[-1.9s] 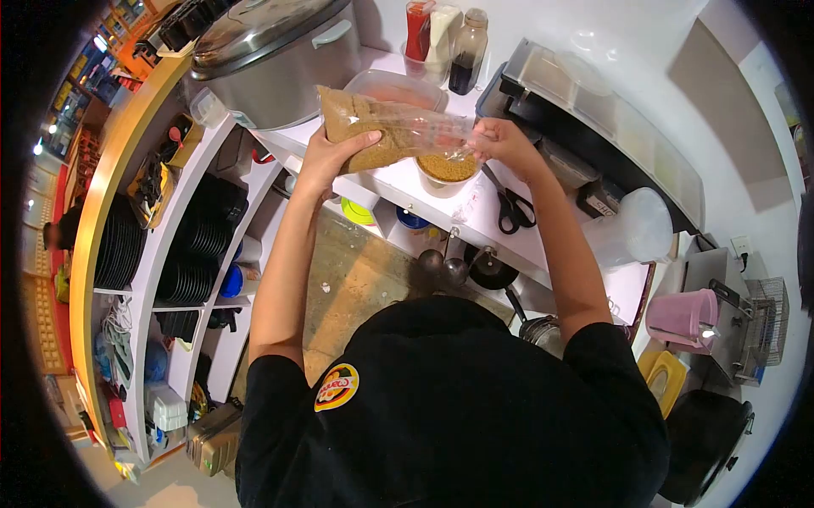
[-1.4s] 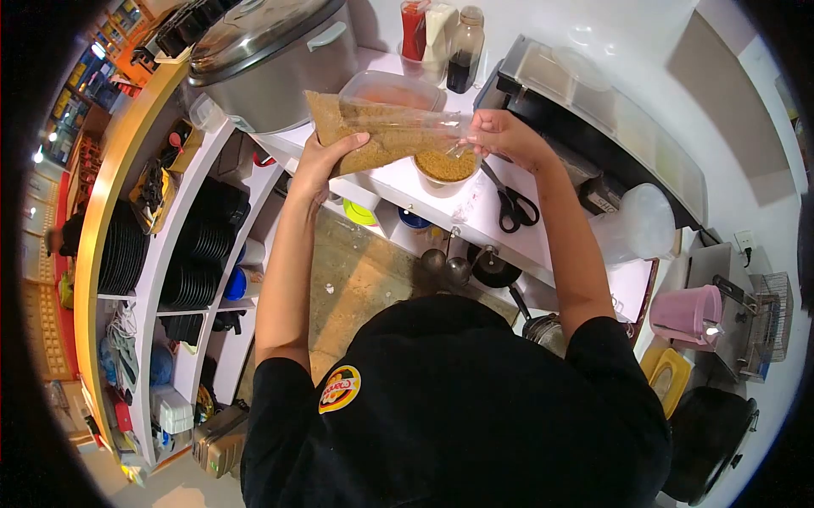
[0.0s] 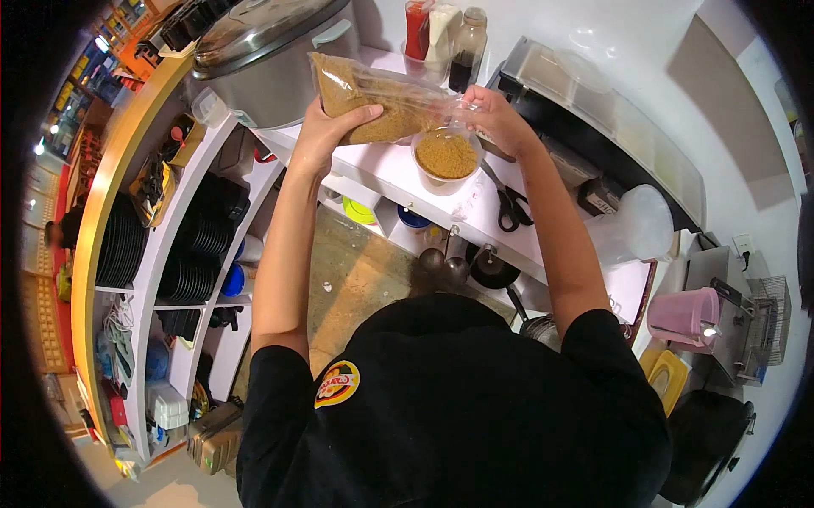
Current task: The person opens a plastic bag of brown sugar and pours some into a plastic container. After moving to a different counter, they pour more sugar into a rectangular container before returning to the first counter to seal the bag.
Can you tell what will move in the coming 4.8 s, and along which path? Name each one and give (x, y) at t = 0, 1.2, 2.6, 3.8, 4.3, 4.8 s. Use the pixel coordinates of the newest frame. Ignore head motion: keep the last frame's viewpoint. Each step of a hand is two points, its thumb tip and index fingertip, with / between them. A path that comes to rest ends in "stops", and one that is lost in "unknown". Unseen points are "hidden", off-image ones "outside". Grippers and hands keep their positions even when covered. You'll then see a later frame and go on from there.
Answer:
clear plastic bag of brown sugar: (379, 103) (390, 118) (383, 97) (386, 94) (372, 137) (402, 149)
left hand: (377, 108)/(366, 90) (394, 126)/(379, 98) (392, 111)/(372, 83) (401, 106)/(378, 82) (345, 132)/(354, 124) (362, 161)/(391, 157)
right hand: (456, 115)/(462, 111) (465, 134)/(474, 130) (458, 117)/(468, 112) (464, 110)/(473, 105) (435, 102)/(440, 99) (392, 89)/(410, 86)

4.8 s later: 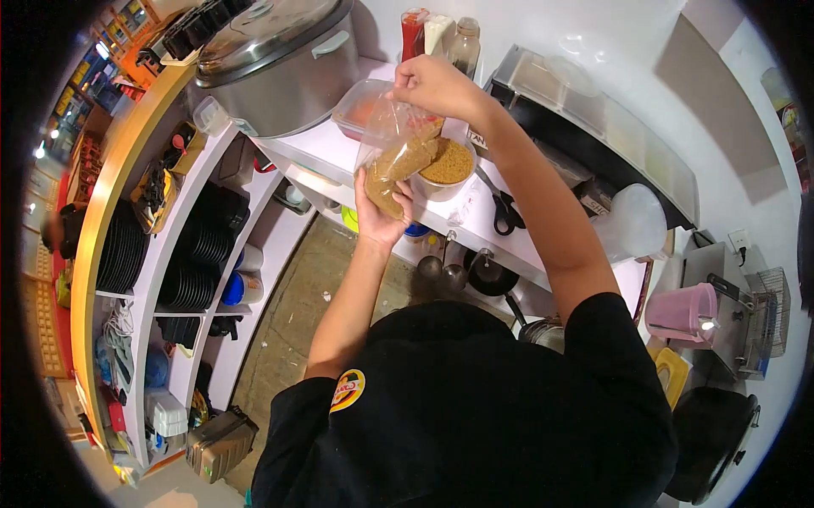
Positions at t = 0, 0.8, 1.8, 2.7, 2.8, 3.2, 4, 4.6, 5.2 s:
clear plastic bag of brown sugar: (399, 155) (340, 230) (345, 241) (298, 259) (290, 259) (259, 268) (239, 260) (209, 247) (210, 252)
left hand: (361, 168)/(389, 163) (329, 245)/(317, 233) unknown
right hand: (389, 97)/(407, 94) (323, 186)/(350, 178) (329, 209)/(352, 197) (272, 214)/(262, 203) (280, 207)/(279, 184) (251, 228)/(246, 225) (227, 215)/(210, 204) (209, 253)/(174, 243) (274, 282)/(242, 278)

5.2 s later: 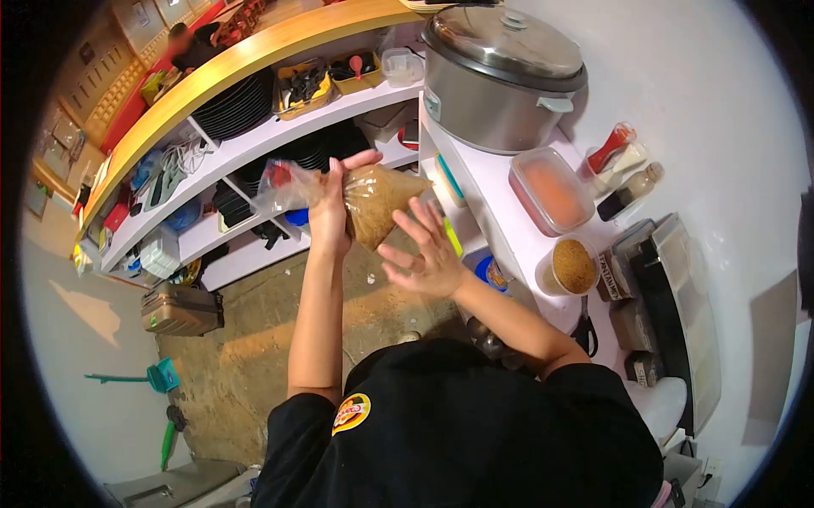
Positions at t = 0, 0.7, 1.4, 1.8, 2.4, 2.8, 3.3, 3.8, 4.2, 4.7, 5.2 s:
clear plastic bag of brown sugar: (362, 197) (397, 249) (485, 248) (518, 274) (439, 290) (443, 294) (449, 307) (457, 303) (465, 296) (472, 303) (452, 311)
round clear plastic lid: hidden (699, 268) (699, 268) (699, 268) (704, 239) (601, 258) (579, 258) (571, 253) (570, 249) (580, 264) (580, 256)
left hand: (331, 157)/(373, 154) (410, 200)/(424, 199) (482, 203)/(505, 206) (524, 233)/(535, 257) (431, 244)/(452, 268) (435, 249)/(456, 272) (448, 264)/(466, 286) (459, 261)/(476, 285) (466, 255)/(483, 280) (476, 256)/(489, 283) (453, 257)/(470, 287)
right hand: (390, 261)/(380, 244) (400, 246)/(364, 274) (496, 281)/(520, 261) (560, 267)/(558, 273) (709, 252)/(708, 255) (633, 261)/(624, 266) (595, 250)/(610, 243) (546, 252)/(572, 226) (547, 251)/(570, 226) (543, 289)/(604, 288) (552, 271)/(594, 270)

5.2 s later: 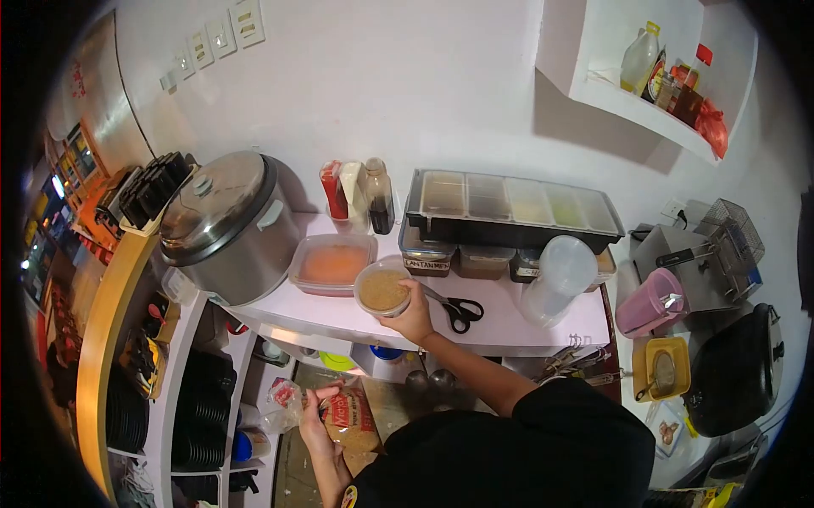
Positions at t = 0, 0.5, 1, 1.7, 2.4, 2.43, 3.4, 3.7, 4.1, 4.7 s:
clear plastic bag of brown sugar: (343, 417) (333, 399) (350, 395) (317, 407) (302, 431) (305, 433) (337, 431) (338, 427) (316, 425) (327, 405)
round clear plastic tub of brown sugar: (384, 292) (556, 194) (640, 35) (612, 62) hidden hidden hidden hidden hidden hidden
round clear plastic lid: (383, 286) (578, 155) (652, 10) hidden hidden hidden hidden hidden hidden hidden
left hand: (304, 391)/(334, 393) (291, 377)/(318, 381) (313, 368)/(343, 375) (278, 389)/(305, 387) (272, 420)/(299, 422) (275, 422)/(301, 424) (335, 420)/(325, 414) (323, 420)/(321, 412) (324, 427)/(318, 421) (313, 390)/(311, 390)
right hand: (379, 315)/(400, 282) (555, 241)/(611, 160) (616, 14)/(680, 28) (587, 35)/(623, 30) (423, 331)/(422, 327) (422, 326)/(422, 323) (314, 413)/(313, 417) (325, 405)/(327, 405) (328, 418)/(337, 417) (348, 422)/(359, 431)

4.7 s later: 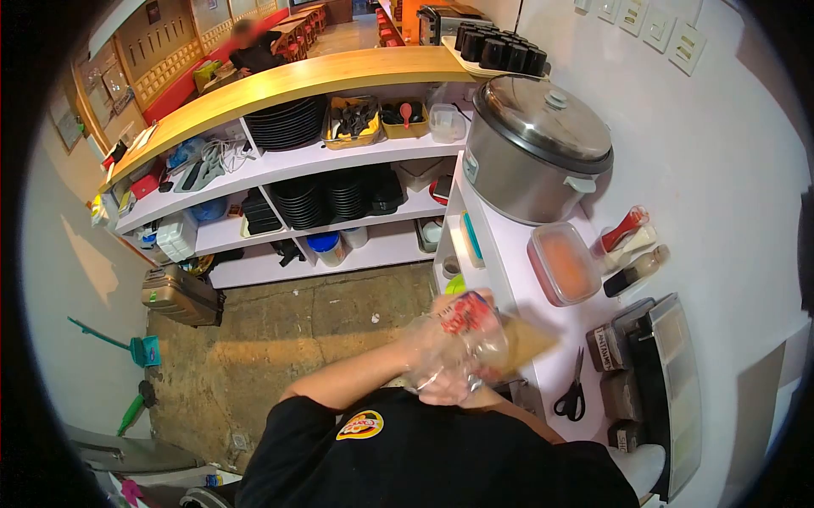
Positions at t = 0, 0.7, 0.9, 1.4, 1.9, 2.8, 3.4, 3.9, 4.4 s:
clear plastic bag of brown sugar: (481, 343) (457, 395) (438, 351) (447, 380) (464, 376) (467, 394) (457, 363) (452, 359) (445, 363)
left hand: (489, 323)/(485, 319) (476, 370)/(463, 360) (445, 322)/(437, 313) (475, 374)/(479, 365) (468, 380)/(473, 377) (450, 365)/(451, 373) (452, 350)/(450, 350) (442, 342)/(447, 347) (438, 347)/(437, 344)
right hand: (476, 371)/(469, 385) (468, 327)/(456, 321) (475, 332)/(474, 328) (471, 389)/(469, 377) (481, 386)/(485, 380) (450, 380)/(450, 386) (458, 337)/(452, 346) (453, 338)/(449, 340) (444, 351)/(443, 354)

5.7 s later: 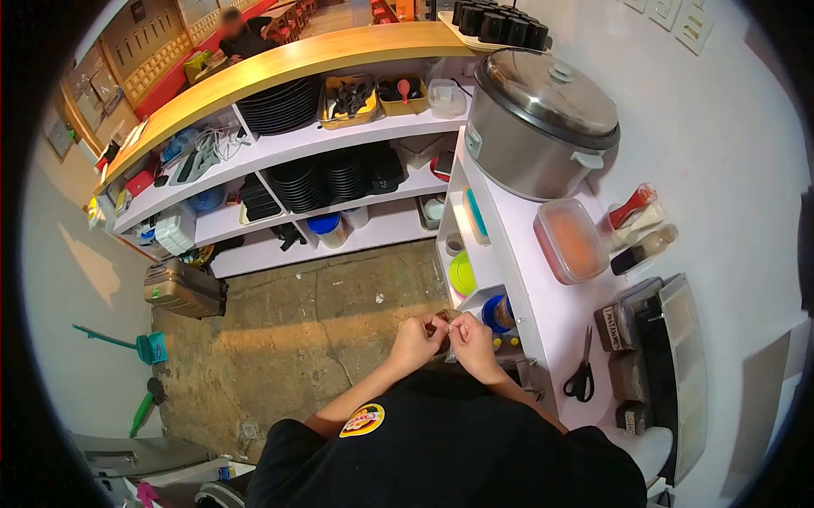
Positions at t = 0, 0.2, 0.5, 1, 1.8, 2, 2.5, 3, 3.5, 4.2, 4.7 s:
clear plastic bag of brown sugar: (445, 330) (445, 332) (448, 341) (441, 339) (518, 318) (567, 330) (583, 342) (580, 327) stops
left hand: (443, 329)/(441, 328) (441, 328)/(439, 321) (440, 332)/(435, 321) (432, 322)/(425, 317) (526, 307)/(520, 300) (584, 316)/(583, 307) (599, 328)/(606, 315) (588, 322)/(595, 304) (590, 321)/(597, 299) (590, 324)/(598, 305) (587, 319)/(601, 297)
right hand: (452, 327)/(457, 328) (449, 327)/(454, 328) (451, 332)/(455, 334) (445, 329)/(446, 325) (531, 314)/(535, 313) (584, 323)/(588, 323) (598, 337)/(600, 339) (586, 325)/(592, 320) stops

